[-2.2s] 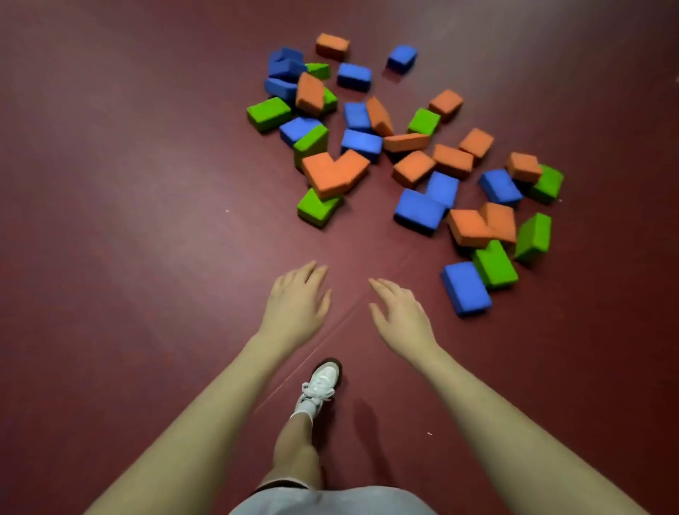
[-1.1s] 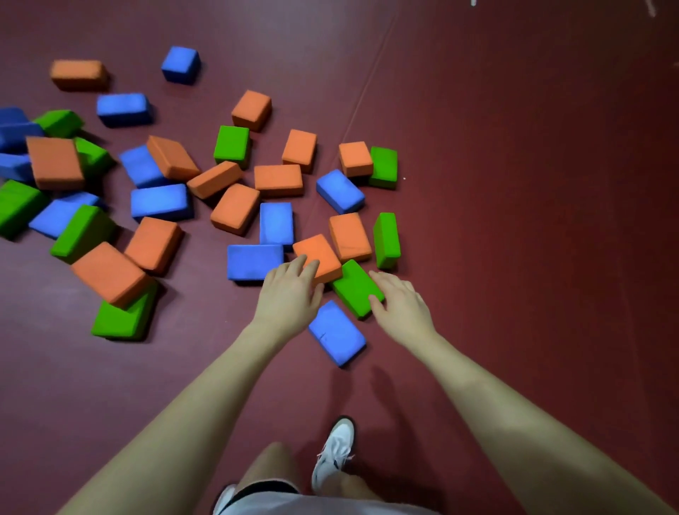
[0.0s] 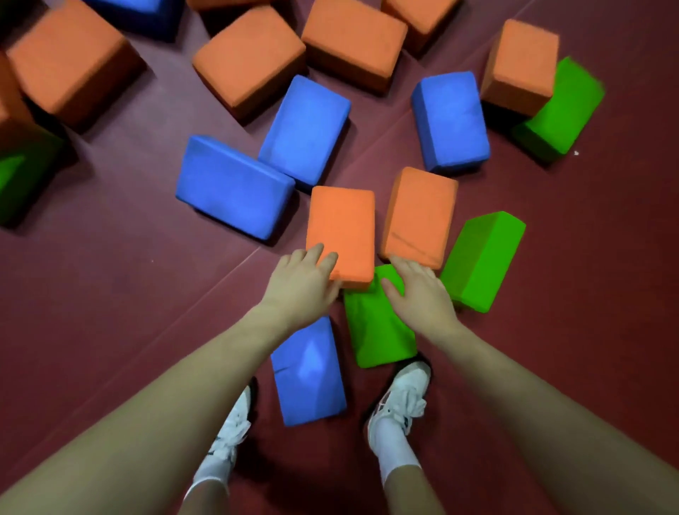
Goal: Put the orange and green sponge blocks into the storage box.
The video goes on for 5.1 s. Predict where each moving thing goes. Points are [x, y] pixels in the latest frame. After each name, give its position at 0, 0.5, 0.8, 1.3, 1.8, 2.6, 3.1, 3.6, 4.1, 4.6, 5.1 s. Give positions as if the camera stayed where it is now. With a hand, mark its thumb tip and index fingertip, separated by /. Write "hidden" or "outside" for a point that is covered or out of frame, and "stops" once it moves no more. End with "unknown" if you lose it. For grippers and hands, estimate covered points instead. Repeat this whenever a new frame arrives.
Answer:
orange sponge block: [342, 234] [336, 232] [313, 235] [331, 242] [340, 255] [311, 219] outside hidden hidden hidden hidden
green sponge block: [379, 316] [379, 316] [379, 316] [376, 312] [371, 314] [371, 292] [240, 309] hidden hidden hidden hidden
left hand: [340, 276]/[334, 242] [337, 280]/[327, 244] [312, 261]/[297, 231] [336, 284]/[324, 248] [338, 302]/[336, 264] [314, 277]/[306, 235] outside unknown
right hand: [383, 278]/[390, 250] [351, 270]/[367, 243] [321, 275]/[321, 250] [366, 299]/[395, 271] [375, 307]/[400, 283] [346, 297]/[358, 254] [140, 306]/[128, 137] unknown

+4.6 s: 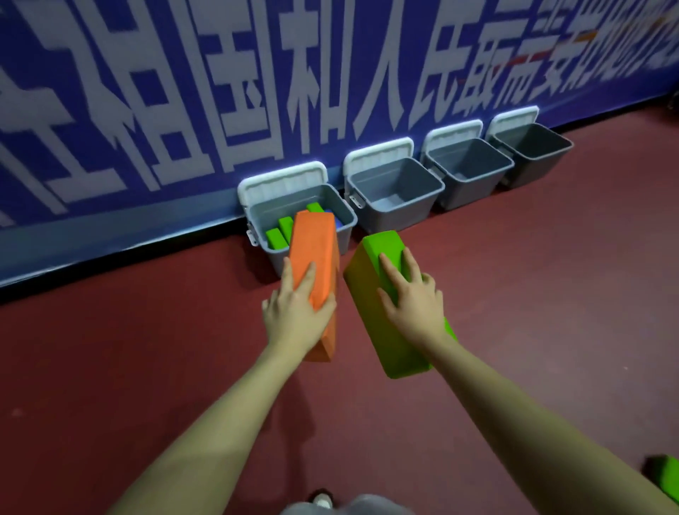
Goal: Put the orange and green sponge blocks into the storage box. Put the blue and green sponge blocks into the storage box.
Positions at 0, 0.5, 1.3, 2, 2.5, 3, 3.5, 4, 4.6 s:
orange sponge block: [314, 271] [261, 164] [243, 131] [265, 195] [269, 196] [269, 196] [269, 196] hidden hidden
green sponge block: [393, 303] [326, 172] [289, 134] [289, 195] [287, 202] [287, 202] [287, 202] hidden hidden
left hand: [330, 294]/[312, 260] [276, 180]/[260, 160] [252, 135]/[243, 134] [270, 197]/[264, 193] [269, 168]/[267, 175] [264, 122]/[267, 125] [344, 143]/[352, 153] [456, 312]/[486, 313] outside
right hand: [380, 289]/[382, 253] [316, 170]/[316, 145] [285, 136]/[283, 123] [288, 193]/[288, 185] [292, 174]/[290, 169] [289, 145]/[291, 136] [361, 169]/[376, 159] [458, 365]/[497, 367] outside

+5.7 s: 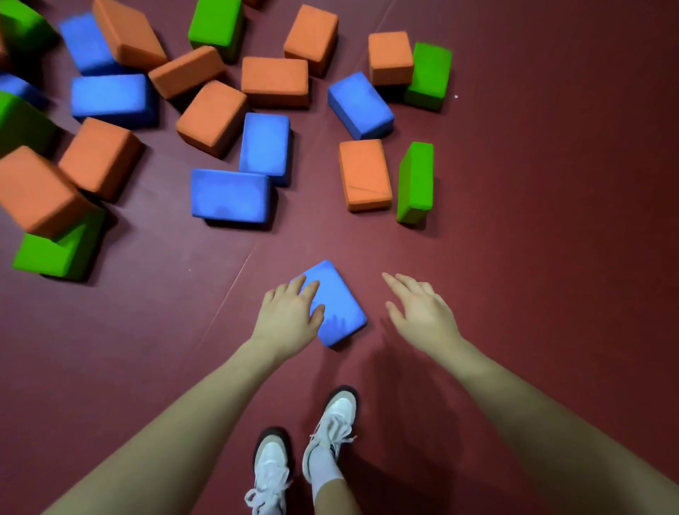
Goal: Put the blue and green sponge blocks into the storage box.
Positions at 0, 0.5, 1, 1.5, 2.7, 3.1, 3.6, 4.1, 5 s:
blue sponge block: [330, 304] [330, 304] [323, 306] [304, 315] [355, 205] [376, 200] [352, 222] [339, 200] outside
green sponge block: [416, 183] [416, 183] [416, 183] [416, 183] [416, 183] [414, 190] [392, 232] [389, 206] outside
left hand: [323, 302]/[314, 279] [325, 301]/[324, 277] [325, 302]/[325, 277] [296, 311]/[292, 288] [355, 220]/[344, 206] [378, 205]/[373, 182] [353, 243]/[345, 224] [345, 219]/[332, 204] outside
right hand: [389, 301]/[385, 268] [342, 306]/[350, 281] [326, 313]/[343, 282] [308, 320]/[314, 286] [393, 207]/[403, 186] [404, 207]/[412, 187] [377, 249]/[392, 228] [383, 227]/[389, 202] outside

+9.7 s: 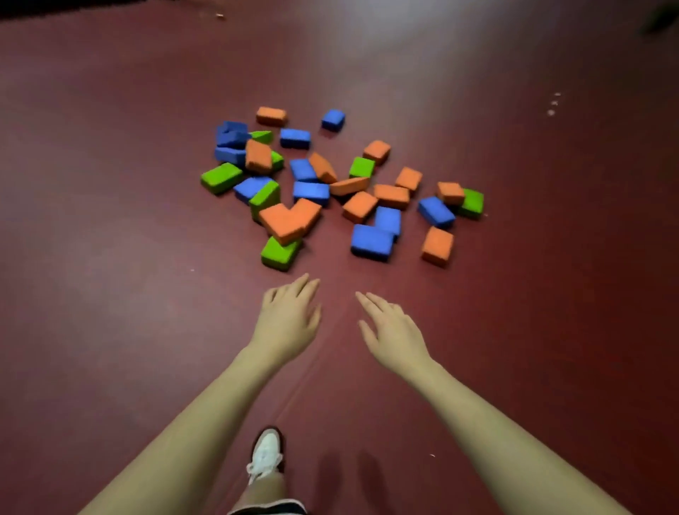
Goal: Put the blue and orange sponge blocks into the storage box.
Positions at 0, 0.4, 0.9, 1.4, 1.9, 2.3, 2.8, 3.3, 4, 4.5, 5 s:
blue sponge block: [371, 241] [371, 241] [371, 241] [371, 241] [371, 241] [371, 241] [374, 243] [375, 247] [411, 231] [417, 236] [436, 242]
orange sponge block with dark mark: [437, 245] [437, 245] [437, 245] [437, 245] [437, 245] [437, 245] [437, 245] [437, 245] [437, 245] [444, 247] [457, 245]
left hand: [320, 304]/[318, 275] [426, 237]/[427, 228] [442, 166]/[445, 157] [459, 136]/[454, 133] [415, 165]/[410, 164] [392, 214]/[388, 209] [382, 236]/[375, 231] [379, 243]/[375, 237] [417, 236]/[414, 226] [422, 239]/[420, 228] [441, 245]/[439, 235]
right hand: [361, 320]/[357, 288] [464, 256]/[470, 235] [477, 177]/[484, 164] [493, 150]/[493, 140] [441, 172]/[440, 165] [402, 223]/[402, 214] [385, 246]/[388, 231] [385, 248]/[386, 237] [426, 244]/[436, 235] [432, 246]/[439, 238] [443, 251]/[458, 243]

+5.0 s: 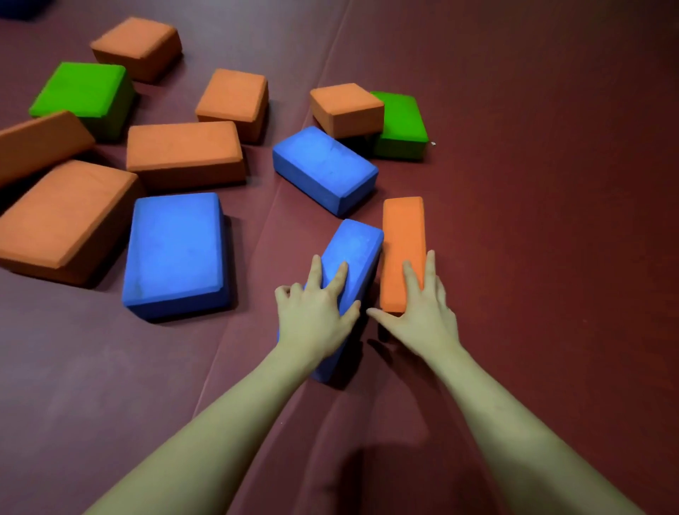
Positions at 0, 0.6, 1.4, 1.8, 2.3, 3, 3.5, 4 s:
blue sponge block: [335, 289] [282, 221] hidden hidden hidden hidden hidden hidden
orange sponge block with dark mark: [404, 260] [390, 215] hidden hidden hidden hidden hidden hidden
left hand: [355, 297]/[340, 257] [311, 236]/[287, 184] unknown
right hand: [370, 307]/[407, 258] [366, 270]/[381, 205] unknown

